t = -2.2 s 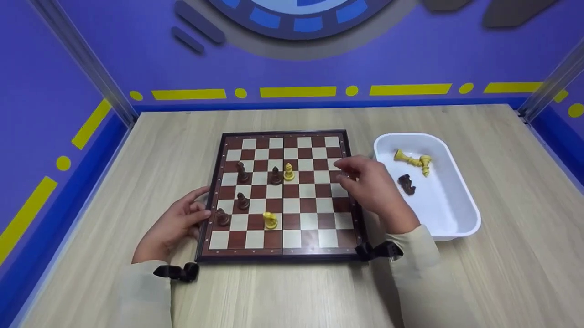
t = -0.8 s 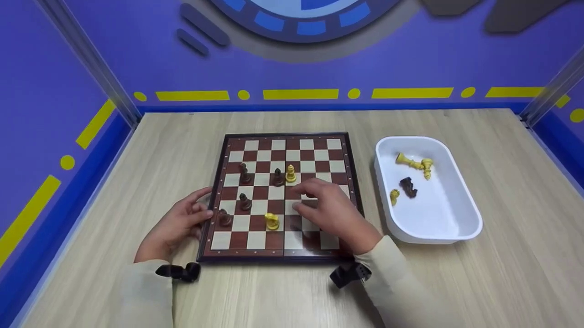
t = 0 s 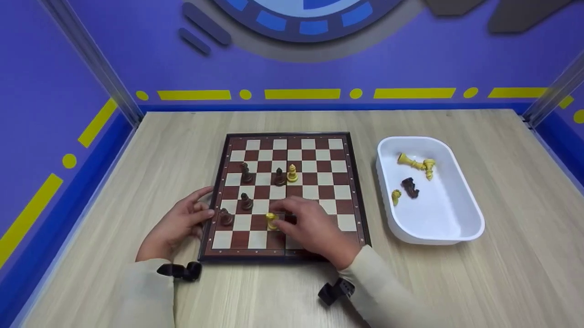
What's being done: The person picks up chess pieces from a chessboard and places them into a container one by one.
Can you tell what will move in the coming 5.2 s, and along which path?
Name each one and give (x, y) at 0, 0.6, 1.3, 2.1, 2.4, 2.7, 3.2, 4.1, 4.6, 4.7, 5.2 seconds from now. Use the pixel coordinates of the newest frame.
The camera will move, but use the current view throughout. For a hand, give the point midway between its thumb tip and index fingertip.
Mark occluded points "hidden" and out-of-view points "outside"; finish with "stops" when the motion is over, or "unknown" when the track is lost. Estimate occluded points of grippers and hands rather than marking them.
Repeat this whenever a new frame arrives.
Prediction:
yellow chess knight: (272, 221) (272, 220) (274, 218) (286, 205) (294, 199) (304, 193) (319, 182) (348, 168) (363, 162) (367, 161) (379, 157)
right hand: (274, 220) (273, 219) (276, 215) (288, 204) (296, 199) (306, 192) (322, 180) (351, 165) (367, 159) (371, 158) (383, 154)

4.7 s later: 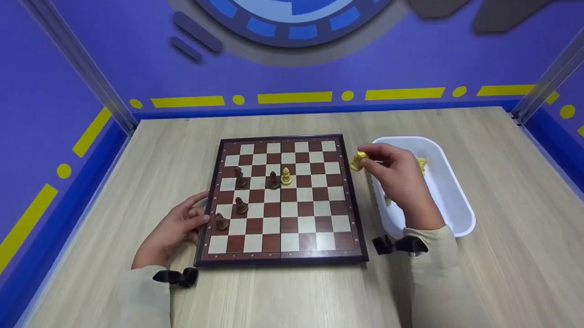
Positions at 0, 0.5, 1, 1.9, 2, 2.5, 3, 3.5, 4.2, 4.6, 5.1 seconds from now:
yellow chess knight: (358, 161) (369, 158) (378, 157) (389, 163) (388, 165) (384, 174) (399, 186) (415, 198) stops
right hand: (362, 159) (373, 155) (382, 153) (391, 162) (391, 163) (390, 168) (383, 166) (357, 165) (311, 163) (300, 166) (287, 173)

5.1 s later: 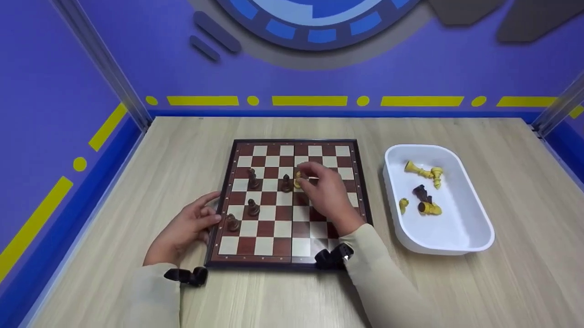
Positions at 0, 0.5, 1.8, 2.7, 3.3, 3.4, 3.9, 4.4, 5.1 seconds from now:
yellow chess bishop: (298, 180) (300, 183) (325, 167) (361, 160) (386, 158) (388, 158) (399, 160) (404, 163) (402, 182)
right hand: (300, 177) (303, 180) (329, 165) (367, 157) (389, 154) (392, 154) (404, 155) stops

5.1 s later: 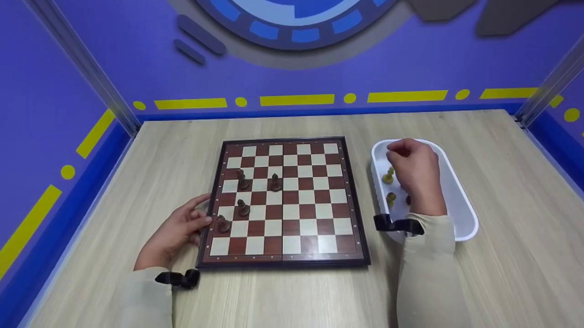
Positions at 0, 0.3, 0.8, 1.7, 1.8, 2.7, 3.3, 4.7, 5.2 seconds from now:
dark brown chess bishop: (275, 182) (275, 182) (275, 182) (275, 182) (275, 182) (275, 182) (275, 182) (278, 182) (290, 171)
right hand: (392, 152) (380, 153) (364, 154) (338, 158) (334, 158) (306, 167) (291, 169) (280, 178) (291, 168)

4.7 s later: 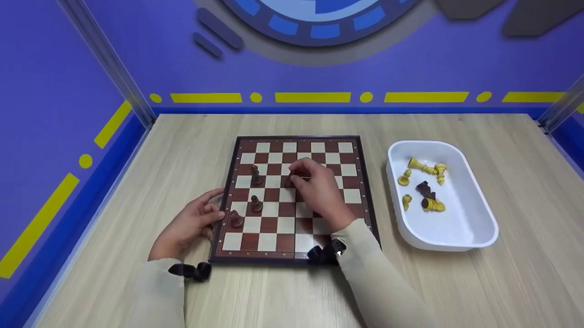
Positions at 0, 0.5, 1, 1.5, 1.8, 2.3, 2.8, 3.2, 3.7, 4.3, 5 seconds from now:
dark brown chess bishop: (291, 179) (305, 169) (321, 166) (344, 160) (364, 155) (384, 153) (398, 153) (403, 153) (407, 153) (409, 155) (405, 169)
right hand: (294, 176) (306, 166) (321, 163) (345, 155) (365, 151) (387, 147) (401, 146) (406, 147) (412, 148) stops

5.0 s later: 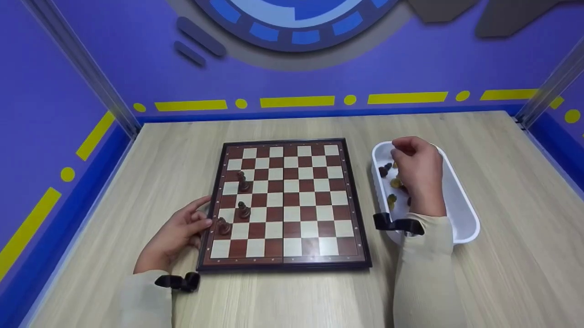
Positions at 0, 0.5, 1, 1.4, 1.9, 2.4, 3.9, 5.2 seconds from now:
right hand: (397, 149) (393, 149) (377, 149) (365, 150) (343, 155) (331, 158) (289, 178) (260, 196)

